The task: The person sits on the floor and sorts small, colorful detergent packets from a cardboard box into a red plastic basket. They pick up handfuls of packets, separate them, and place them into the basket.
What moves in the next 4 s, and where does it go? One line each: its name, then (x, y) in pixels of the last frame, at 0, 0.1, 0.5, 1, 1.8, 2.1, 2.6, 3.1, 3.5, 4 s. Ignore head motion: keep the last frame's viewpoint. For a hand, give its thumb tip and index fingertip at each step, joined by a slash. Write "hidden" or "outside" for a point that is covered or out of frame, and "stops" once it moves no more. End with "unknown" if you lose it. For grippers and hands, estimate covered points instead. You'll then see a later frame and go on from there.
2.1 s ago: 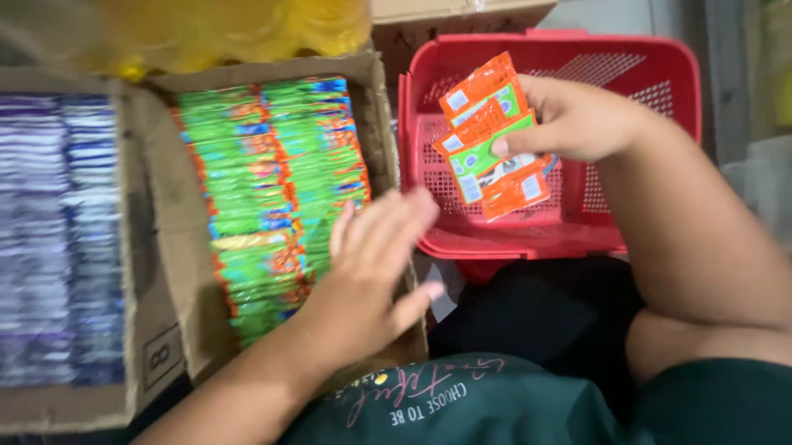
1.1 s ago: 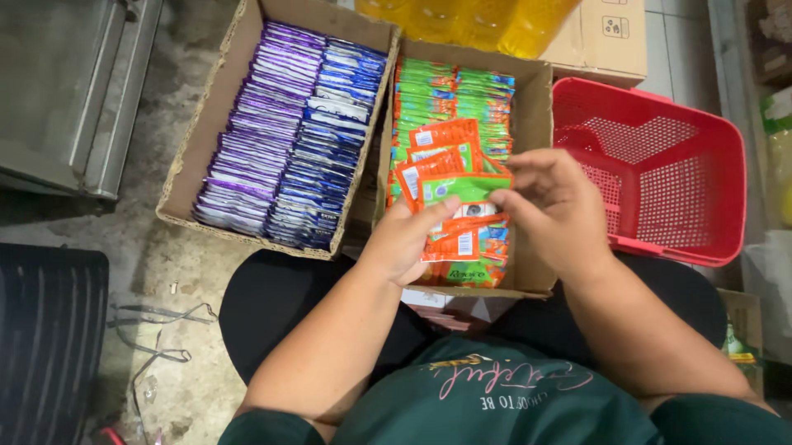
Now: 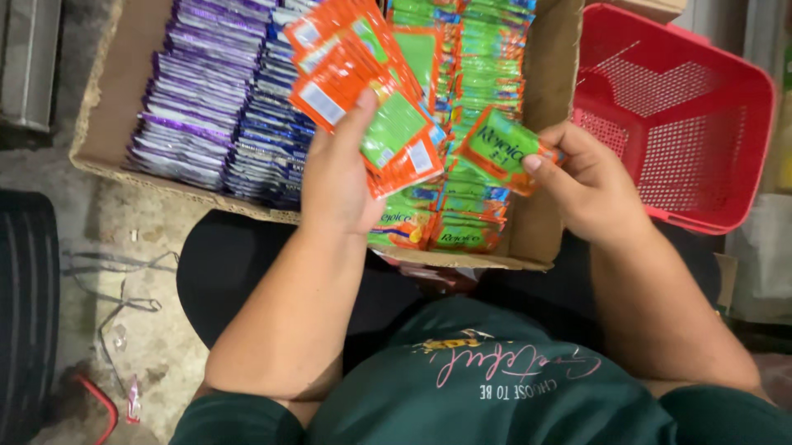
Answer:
bunch of orange and green sachets: (368, 96) (346, 89) (332, 96) (339, 103) (348, 107) (350, 105) (388, 89) (298, 95) (298, 94) (309, 93)
green and orange 3-in-1 sachet: (505, 151) (487, 172) (400, 220) (387, 225) (389, 219) (390, 233) (390, 233) (390, 233) hidden hidden
green and orange sachet: (353, 105) (338, 94) (317, 92) (322, 103) (332, 108) (336, 109) (421, 152) (462, 119) (398, 217) (393, 216)
left hand: (365, 98)/(372, 67) (342, 86)/(354, 54) (321, 80)/(338, 46) (330, 91)/(341, 58) (337, 95)/(347, 59) (357, 101)/(349, 65) (377, 107)/(391, 82) (269, 92)/(282, 59) (265, 84)/(274, 46) (273, 82)/(299, 52)
right hand: (528, 163)/(528, 152) (517, 172)/(522, 150) (421, 220)/(426, 210) (405, 230)/(409, 219) (416, 243)/(396, 234) (435, 201)/(417, 184) (463, 171)/(436, 161) (499, 115)/(509, 94) (406, 223)/(406, 205) (414, 241)/(387, 235)

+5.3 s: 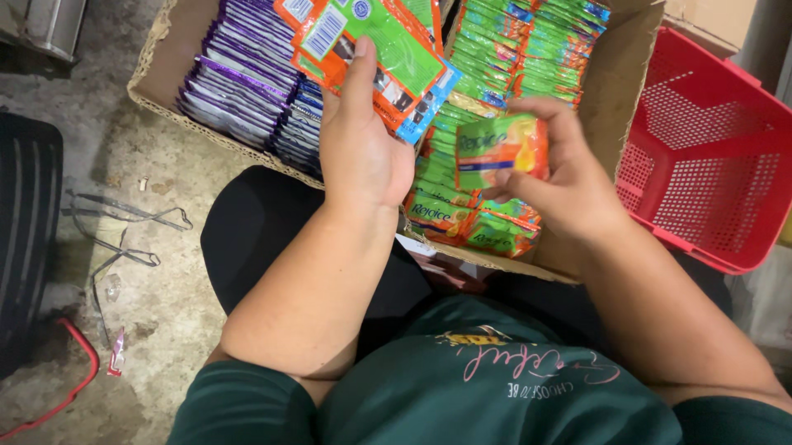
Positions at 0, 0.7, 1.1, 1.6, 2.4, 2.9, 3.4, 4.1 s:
bunch of orange and green sachets: (371, 59) (385, 57) (386, 58) (393, 60) (413, 72) (455, 79) (453, 77) (403, 67)
green and orange sachet: (501, 152) (441, 217) (441, 212) (439, 212) (446, 222) (446, 222) (446, 222) hidden
green and orange 3-in-1 sachet: (359, 52) (373, 54) (374, 54) (383, 56) (408, 69) (483, 119) (480, 127) (454, 203)
blue and green sachet: (427, 105) (439, 105) (441, 105) (445, 108) (453, 132) (452, 164) (459, 171) (445, 112)
pink and green sachet: hidden hidden hidden hidden hidden (439, 21) (425, 31) hidden
left hand: (362, 52)/(362, 15) (375, 49)/(386, 21) (376, 49)/(385, 22) (383, 50)/(391, 19) (417, 67)/(413, 33) (438, 87)/(452, 63) (430, 86)/(450, 68) (369, 51)/(396, 24)
right hand: (507, 175)/(519, 114) (461, 222)/(460, 206) (457, 214)/(463, 202) (450, 237)/(422, 222) (491, 180)/(479, 161) (518, 145)/(534, 135) (504, 178)/(519, 161) (474, 210)/(477, 192)

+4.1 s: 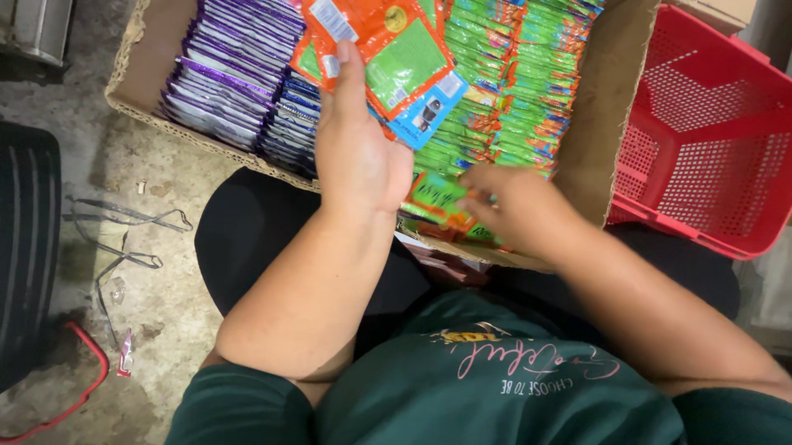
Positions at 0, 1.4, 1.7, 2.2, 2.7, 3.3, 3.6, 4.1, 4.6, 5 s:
bunch of orange and green sachets: (377, 64) (384, 55) (387, 56) (415, 78) (378, 53) (392, 48) (398, 49) (408, 57) (452, 79) (472, 94)
green and orange 3-in-1 sachet: (441, 201) (425, 212) (430, 214) (432, 227) (432, 227) hidden hidden hidden hidden hidden
green and orange sachet: (381, 47) (387, 21) (392, 33) (451, 92) (541, 119) (438, 215) (435, 207) (446, 222) stops
blue and green sachet: (424, 109) (432, 100) (435, 109) (440, 169) (411, 89) (427, 80) (431, 82) (439, 94) (553, 115) (546, 114)
green and orange sachet: hidden hidden hidden hidden (378, 36) (389, 20) (396, 21) (411, 33) (463, 74) (479, 100)
pink and green sachet: hidden outside outside (389, 7) outside outside outside outside (431, 10) (486, 46)
left hand: (339, 50)/(367, 19) (347, 59)/(379, 28) (351, 58)/(381, 29) (429, 87)/(427, 51) (377, 67)/(369, 31) (386, 55)/(387, 29) (392, 56)/(395, 24) (412, 65)/(405, 28) (447, 85)/(452, 60) (509, 133)/(492, 73)
right hand: (464, 206)/(466, 187) (425, 235)/(420, 162) (426, 224)/(427, 157) (524, 120)/(501, 94) (562, 121)/(564, 112) (443, 218)/(447, 198) (440, 232)/(415, 219) (477, 176)/(460, 155) (571, 126)/(588, 122) (561, 136)/(586, 117)

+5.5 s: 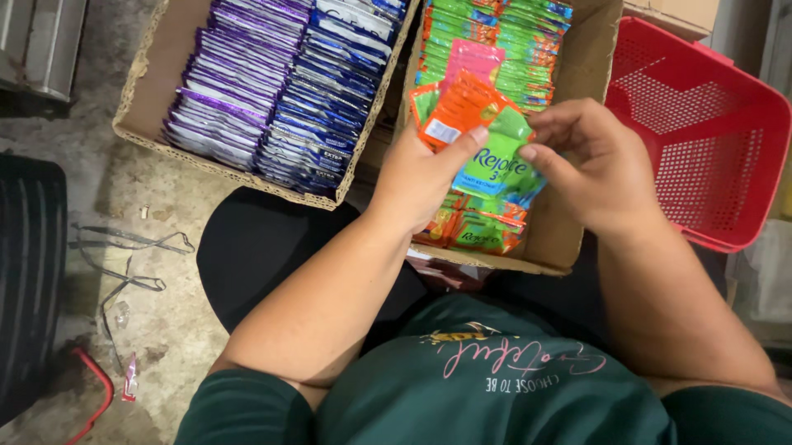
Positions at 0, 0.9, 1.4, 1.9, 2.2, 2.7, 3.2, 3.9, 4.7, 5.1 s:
bunch of orange and green sachets: (458, 101) (403, 63) (425, 77) (452, 103) (381, 77) (371, 68) (394, 71) (472, 135) (415, 91) (439, 101)
blue and green sachet: (501, 161) (422, 220) (424, 225) (424, 225) (424, 225) hidden hidden hidden hidden hidden
green and orange sachet: (468, 114) (415, 59) (445, 79) (499, 143) (555, 124) (422, 218) (422, 218) (429, 222) stops
pink and green sachet: (474, 62) (342, 15) (395, 24) (464, 81) (372, 45) (356, 35) (388, 38) (519, 133) (485, 225) (495, 232)
left hand: (482, 135)/(475, 97) (413, 72)/(405, 46) (409, 79)/(416, 58) (465, 120)/(478, 103) (379, 76)/(394, 50) (363, 65)/(384, 39) (369, 62)/(409, 38) (488, 141)/(475, 117) (420, 81)/(430, 58) (425, 92)/(437, 61)
right hand: (528, 153)/(538, 125) (440, 230)/(413, 208) (457, 195)/(449, 169) (517, 159)/(518, 145) (571, 120)/(576, 96) (425, 224)/(415, 197) (420, 222)/(419, 179) (535, 138)/(525, 115) (488, 236)/(490, 214) (495, 220)/(502, 199)

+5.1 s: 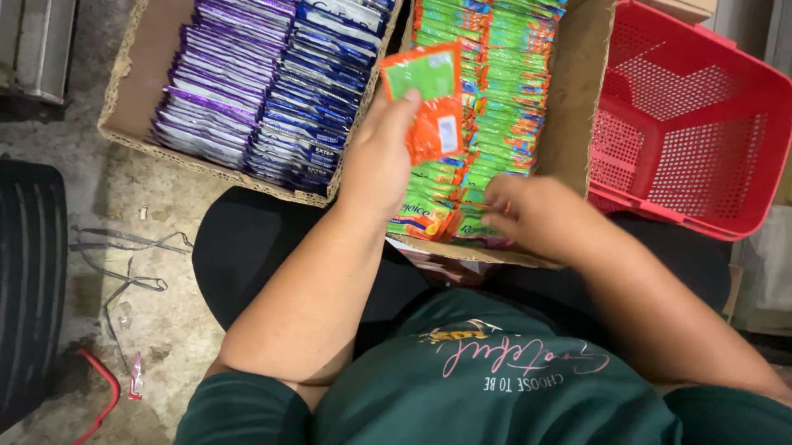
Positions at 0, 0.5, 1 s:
bunch of orange and green sachets: (424, 101) (468, 181) (442, 189)
left hand: (409, 94)/(421, 62) (447, 173)/(463, 177) (443, 147)/(437, 87)
right hand: (489, 218)/(495, 195) (502, 150)/(477, 150) (470, 188)/(470, 169)

